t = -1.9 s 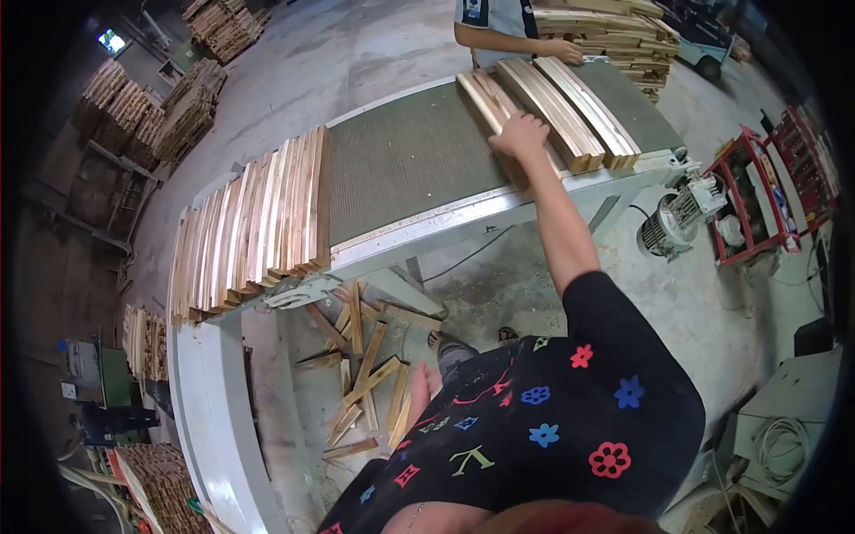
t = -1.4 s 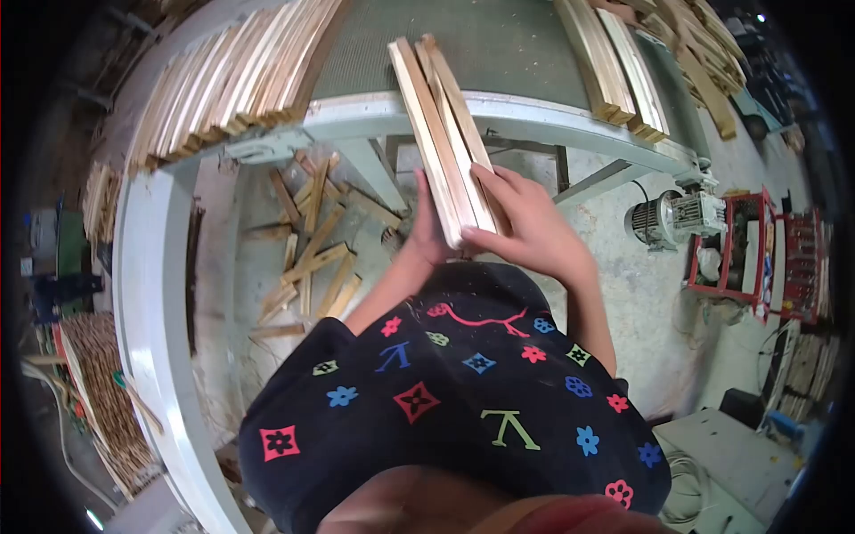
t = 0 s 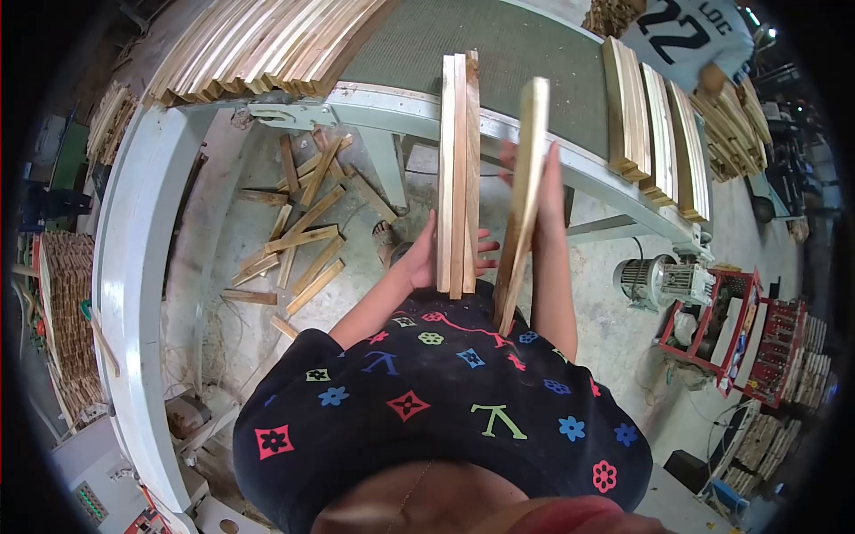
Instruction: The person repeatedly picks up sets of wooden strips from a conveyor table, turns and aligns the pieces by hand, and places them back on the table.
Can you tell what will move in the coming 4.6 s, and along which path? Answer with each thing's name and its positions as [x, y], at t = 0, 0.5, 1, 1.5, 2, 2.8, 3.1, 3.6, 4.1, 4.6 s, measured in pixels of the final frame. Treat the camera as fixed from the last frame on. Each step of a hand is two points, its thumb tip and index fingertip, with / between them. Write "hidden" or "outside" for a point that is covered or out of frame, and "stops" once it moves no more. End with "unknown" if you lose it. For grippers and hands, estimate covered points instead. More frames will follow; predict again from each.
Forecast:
bundle of wooden strips: [458, 174] [460, 176] [453, 179] [452, 171] [450, 178] [458, 157] [420, 92] [355, 32] stops
single wooden strip: [524, 194] [482, 176] [482, 183] [435, 154] [286, 228] hidden hidden hidden hidden hidden
bundle of wooden strips: [627, 107] [627, 107] [627, 107] [627, 107] [627, 107] [627, 107] [627, 107] [627, 107] [598, 105] [478, 172]
left hand: [433, 206]/[489, 231] [433, 206]/[475, 219] [426, 208]/[477, 223] [421, 213]/[463, 229] [426, 223]/[467, 241] [443, 203]/[476, 208] [403, 156]/[449, 167] [312, 212]/[333, 219] [365, 167]/[399, 172] [449, 195]/[506, 215]
right hand: [540, 144]/[519, 139] [475, 170]/[482, 154] [480, 204]/[478, 192] [485, 193]/[438, 209] [371, 253]/[386, 217] [456, 113]/[485, 120] [395, 70]/[436, 51] [516, 25]/[534, 26] [589, 107]/[615, 97] [506, 181]/[528, 159]

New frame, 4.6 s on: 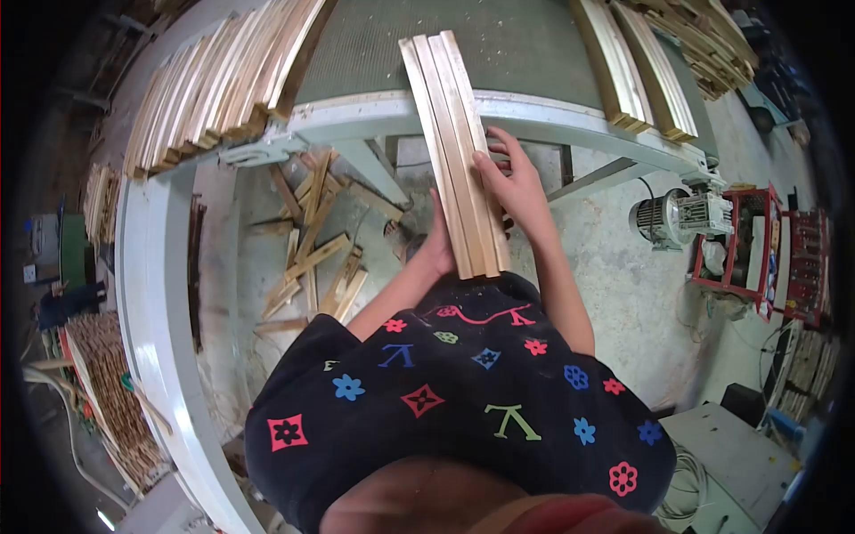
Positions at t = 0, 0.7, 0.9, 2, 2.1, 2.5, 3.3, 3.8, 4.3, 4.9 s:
bundle of wooden strips: [454, 154] [449, 163] [447, 161] [420, 122] [418, 121] [420, 149] [294, 51] [290, 62] stops
bundle of wooden strips: [613, 64] [613, 64] [613, 64] [613, 64] [613, 64] [613, 64] [613, 64] [589, 45] [586, 64] [586, 68]
left hand: [426, 188]/[492, 191] [425, 202]/[481, 203] [421, 204]/[475, 202] [373, 133]/[429, 107] [369, 130]/[423, 105] [395, 181]/[455, 170] [357, 175]/[405, 174] [328, 259]/[354, 254] outside/[512, 519] [574, 531]/[595, 528]
right hand: [476, 159]/[495, 129] [461, 163]/[468, 143] [460, 160]/[465, 141] [445, 212]/[457, 114] [438, 210]/[454, 113] [487, 185]/[480, 151] [302, 23]/[334, 8] [583, 51]/[620, 48] [578, 68]/[612, 60] [575, 70]/[607, 61]

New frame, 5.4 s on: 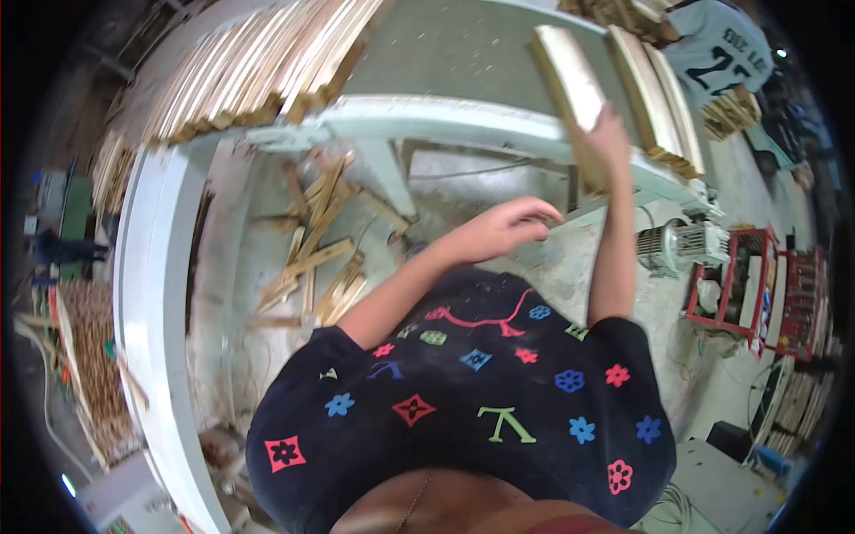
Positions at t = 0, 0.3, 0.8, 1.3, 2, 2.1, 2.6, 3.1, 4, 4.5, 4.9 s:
bundle of wooden strips: [577, 104] [483, 146] [471, 180] [479, 145] [479, 133] [478, 134] [473, 155] [472, 170] [476, 177] [459, 161] [467, 158]
left hand: [542, 233]/[557, 224] [476, 186]/[517, 188] [442, 198]/[498, 208] [435, 140]/[490, 141] [432, 119]/[490, 116] [433, 121]/[491, 120] [437, 173]/[500, 176] [442, 187]/[503, 207] [441, 194]/[490, 205] [426, 180]/[479, 187] [441, 182]/[487, 192]
right hand: [574, 125]/[611, 104] [481, 200]/[529, 164] [489, 189]/[497, 163] [522, 231]/[533, 158] [510, 226]/[533, 146] [517, 222]/[521, 158] [501, 224]/[535, 168] [679, 142]/[653, 104] [481, 164]/[483, 148] [404, 201]/[391, 162] [425, 92]/[459, 72]

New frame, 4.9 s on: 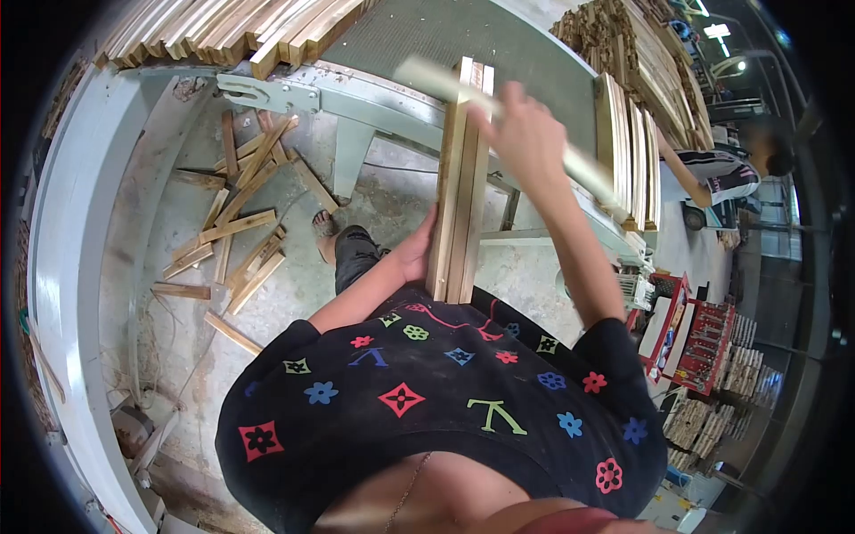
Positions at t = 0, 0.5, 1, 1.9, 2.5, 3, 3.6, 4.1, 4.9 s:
bundle of wooden strips: [462, 180] [463, 189] [462, 192] [454, 197] [439, 192] [438, 193] [395, 54] [359, 9] [359, 9]
bundle of wooden strips: [613, 144] [613, 144] [613, 144] [613, 144] [613, 144] [613, 144] [613, 144] [613, 144] [546, 158]
left hand: [434, 200]/[470, 218] [431, 210]/[474, 224] [422, 212]/[467, 228] [435, 221]/[478, 234] [417, 212]/[467, 234] [407, 212]/[450, 222] [327, 121]/[388, 131] [288, 264]/[288, 276] [441, 206]/[463, 223]
right hand: [469, 111]/[506, 102] [487, 133]/[502, 136] [436, 253]/[435, 212] [501, 229]/[498, 216] [536, 207]/[539, 203] [464, 205]/[474, 179] [369, 38]/[424, 9] [575, 104]/[603, 109] [548, 187]/[591, 177]

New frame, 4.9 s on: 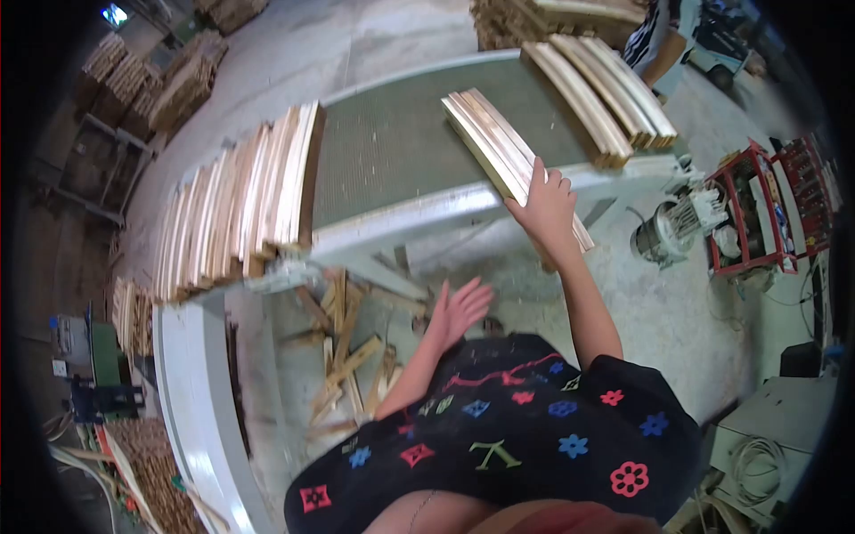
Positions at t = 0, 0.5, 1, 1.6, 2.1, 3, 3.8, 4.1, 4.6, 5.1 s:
bundle of wooden strips: [514, 171] [455, 262] [456, 263] [422, 261] [433, 259] [422, 285] [449, 275] [451, 275] [449, 270] [432, 260]
left hand: [445, 283]/[480, 280] [432, 292]/[482, 280] [439, 310]/[492, 294] [365, 273]/[435, 231] [378, 266]/[447, 231] [407, 304]/[467, 277] [444, 309]/[477, 294] [440, 302]/[474, 285] [441, 305]/[478, 288] [430, 301]/[472, 288]
right hand: [510, 205]/[541, 163] [475, 274]/[475, 249] [474, 278]/[474, 255] [483, 383]/[467, 278] [481, 345]/[463, 288] [494, 402]/[490, 401] [500, 226]/[490, 218] [451, 266]/[457, 231] [447, 243]/[451, 215] [433, 247]/[440, 214]

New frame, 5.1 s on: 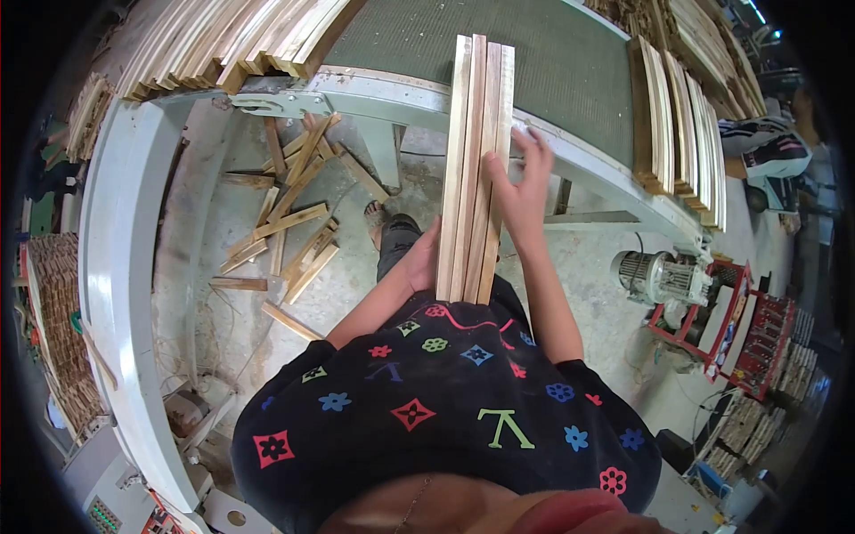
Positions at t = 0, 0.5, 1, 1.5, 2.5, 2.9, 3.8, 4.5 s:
bundle of wooden strips: [476, 170] [479, 171] [484, 148] [408, 6] outside stops
bundle of wooden strips: [653, 115] [653, 115] [653, 115] [653, 115] [626, 102] [523, 148] [472, 162] [477, 122]
left hand: [440, 209]/[486, 218] [425, 205]/[481, 220] [453, 193]/[493, 196] [372, 141]/[437, 148] [437, 204]/[466, 218] [518, 204]/[546, 222] [447, 189]/[495, 196] [432, 109]/[491, 109]
right hand: [487, 158]/[512, 129] [431, 128]/[460, 100] [496, 120]/[512, 124] outside [630, 120]/[658, 122] [543, 212]/[582, 194] [521, 167]/[516, 142] [547, 257]/[572, 165]

